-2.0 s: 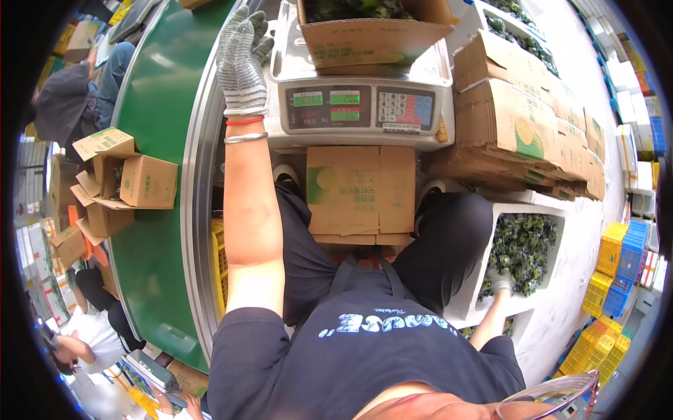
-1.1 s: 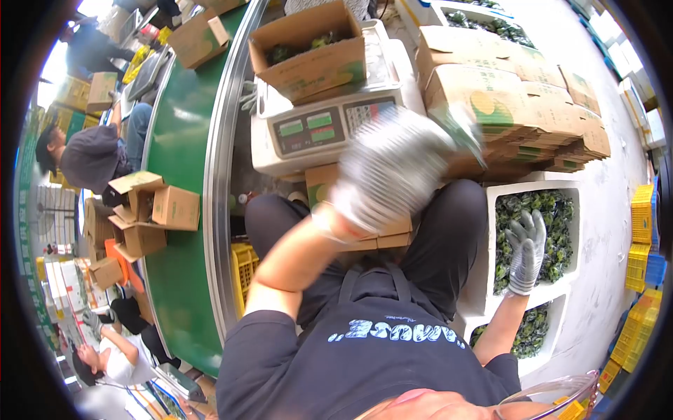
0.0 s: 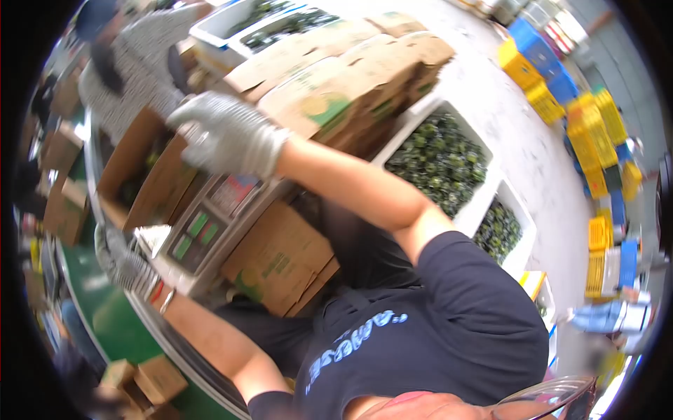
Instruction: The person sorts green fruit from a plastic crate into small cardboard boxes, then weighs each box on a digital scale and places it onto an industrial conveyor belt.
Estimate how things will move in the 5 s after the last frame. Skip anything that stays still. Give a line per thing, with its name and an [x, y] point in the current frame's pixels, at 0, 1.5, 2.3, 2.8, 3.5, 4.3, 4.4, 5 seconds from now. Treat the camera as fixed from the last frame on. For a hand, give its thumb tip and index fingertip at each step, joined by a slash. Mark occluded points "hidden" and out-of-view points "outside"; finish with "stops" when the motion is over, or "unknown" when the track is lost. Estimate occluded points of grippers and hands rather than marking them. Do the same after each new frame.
plastic-wrapped green fruit: hidden [154, 150] [131, 149] [123, 126] [97, 195] hidden hidden hidden
plastic-wrapped green fruit: hidden [416, 190] [398, 152] [156, 119] [178, 169] [432, 177] [424, 174] [421, 172]
left hand: [110, 232]/[101, 224] [157, 161]/[150, 149] [121, 151]/[120, 146] [117, 146]/[107, 133] [111, 197]/[86, 179] [120, 254]/[107, 246] [121, 252]/[109, 246] [142, 181]/[135, 180]
right hand: [191, 151]/[181, 123] [414, 198]/[416, 182] [391, 164]/[394, 140] [143, 117]/[140, 109] [131, 166]/[127, 132] [429, 185]/[431, 166] [423, 183]/[425, 164] [419, 179]/[420, 159]

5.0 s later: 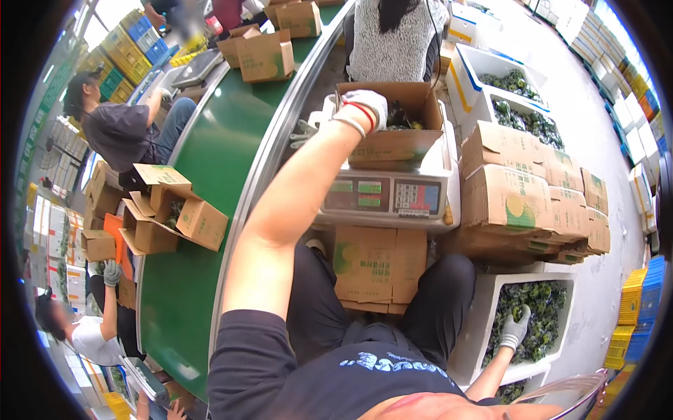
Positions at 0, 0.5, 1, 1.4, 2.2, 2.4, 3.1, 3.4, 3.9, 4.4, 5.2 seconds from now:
plastic-wrapped green fruit: [517, 313] [517, 303] [515, 294] [508, 279] [526, 333] hidden hidden hidden hidden hidden hidden
plastic-wrapped green fruit: hidden hidden [394, 114] [364, 111] [484, 280] [517, 306] hidden hidden hidden hidden hidden
plastic-wrapped green fruit: hidden hidden hidden hidden hidden hidden [523, 269] [407, 111] hidden hidden hidden
left hand: [378, 123]/[371, 114] [397, 129]/[384, 125] [386, 111]/[383, 110] [333, 95]/[365, 93] [494, 263]/[496, 259] [524, 292]/[524, 288] [369, 132]/[369, 114] [353, 138]/[350, 119] [283, 133]/[278, 116] [362, 123]/[358, 119] [326, 118]/[336, 113]
right hand: [511, 317]/[525, 305] [511, 307]/[525, 295] [508, 294]/[524, 282] [525, 271]/[525, 253] [539, 333]/[536, 325] [519, 328]/[516, 326] [520, 273]/[525, 262] [421, 126]/[420, 101] [436, 114]/[430, 102] [431, 130]/[430, 113] [416, 155]/[407, 132]

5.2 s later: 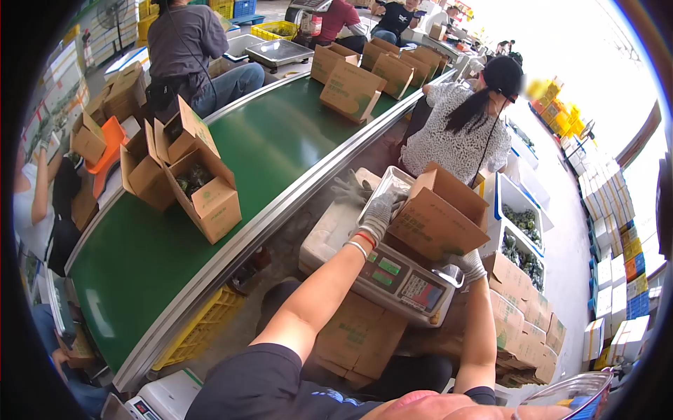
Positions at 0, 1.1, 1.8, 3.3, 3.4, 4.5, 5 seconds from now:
small cardboard box with green print: [440, 215] [335, 157] [247, 147] stops
small cardboard box with green print: [357, 336] [357, 336] [357, 336] [375, 362] [376, 366] [370, 365] [372, 362]
left hand: [403, 193]/[411, 194] [288, 147]/[258, 136] [287, 185]/[289, 180] [352, 362]/[352, 331] [361, 376]/[366, 344] [359, 349]/[354, 325] [362, 347]/[361, 322]
right hand: [444, 259]/[446, 236] [337, 216]/[344, 185] [297, 273]/[302, 254] [401, 374]/[420, 347] [387, 373]/[421, 346] [389, 387]/[409, 370] [395, 375]/[411, 361]

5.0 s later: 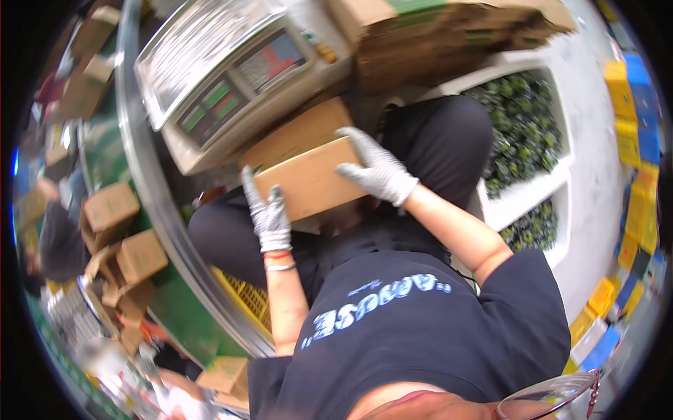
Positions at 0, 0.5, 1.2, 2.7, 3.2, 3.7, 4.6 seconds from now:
small cardboard box with green print: [308, 181] [345, 177] [332, 164] [386, 171] [386, 172] [377, 176] [372, 181]
handful of wrapped green fruit: hidden hidden [487, 127] [355, 181] [354, 182] stops
left hand: [277, 184]/[246, 169] [297, 178]/[305, 137] [254, 188]/[247, 149] [321, 180]/[346, 164] [329, 188]/[353, 172] [325, 190]/[349, 175] [304, 184]/[326, 160]
right hand: [340, 168]/[342, 131] [504, 98]/[512, 81] [477, 139]/[491, 118] [499, 230]/[515, 232] [483, 243]/[506, 234] [485, 246]/[496, 230] [501, 245]/[502, 226]

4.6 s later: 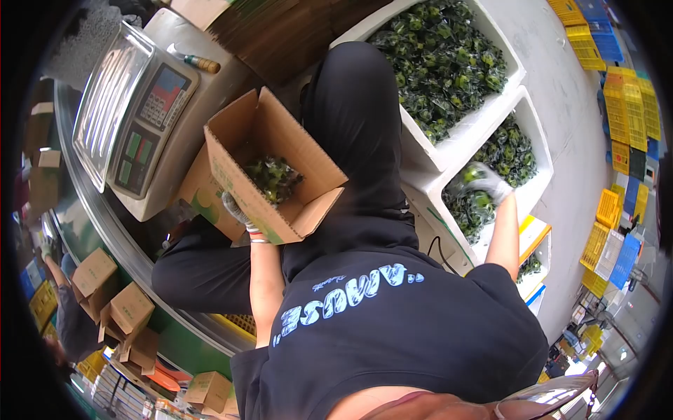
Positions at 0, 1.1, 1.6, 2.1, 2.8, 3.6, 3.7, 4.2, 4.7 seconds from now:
small cardboard box with green print: [273, 168] [284, 159] [282, 160] [286, 156] [286, 158] hidden hidden hidden [136, 154]
handful of wrapped green fruit: [470, 185] [286, 170] [285, 170] [293, 165] hidden hidden hidden hidden hidden
handful of wrapped green fruit: hidden [401, 86] [403, 81] [409, 92] [280, 155] hidden hidden hidden hidden
handful of wrapped green fruit: hidden hidden hidden hidden hidden [391, 34] [390, 32] [235, 190] [131, 113]
left hand: [225, 194]/[241, 164] [230, 183]/[248, 155] [229, 184]/[244, 155] [228, 185]/[248, 156] [229, 184]/[249, 151] unknown
right hand: [468, 187]/[465, 166] [390, 100]/[399, 70] [393, 87]/[388, 69] [394, 87]/[385, 78] [337, 119]/[334, 81] [392, 60]/[386, 27] [394, 63]/[389, 31] [274, 197]/[198, 179] [203, 220]/[179, 189]

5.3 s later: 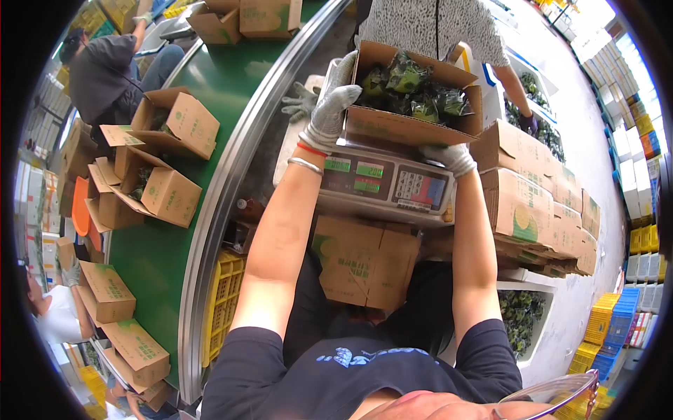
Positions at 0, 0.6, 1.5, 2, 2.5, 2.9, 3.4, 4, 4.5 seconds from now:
small cardboard box with green print: [415, 97] [401, 105] [401, 105] [401, 105] [401, 105] [401, 105] [404, 93] [276, 51] [211, 99]
plastic-wrapped green fruit: hidden hidden [498, 120] [436, 91] [533, 228] hidden hidden hidden hidden
left hand: [343, 81]/[352, 59] [322, 81]/[325, 59] [319, 111]/[330, 86] [335, 120]/[345, 89] [300, 106]/[304, 71] [310, 100]/[312, 74] [370, 80]/[379, 84] [245, 82]/[230, 73] [210, 112]/[202, 108]
right hand: [421, 150]/[428, 126] [466, 84]/[464, 65] [527, 95]/[495, 80] [443, 95]/[437, 84] [547, 229]/[542, 211] [535, 312]/[542, 303] [426, 126]/[432, 90] [311, 87]/[316, 57] [235, 122]/[235, 97]

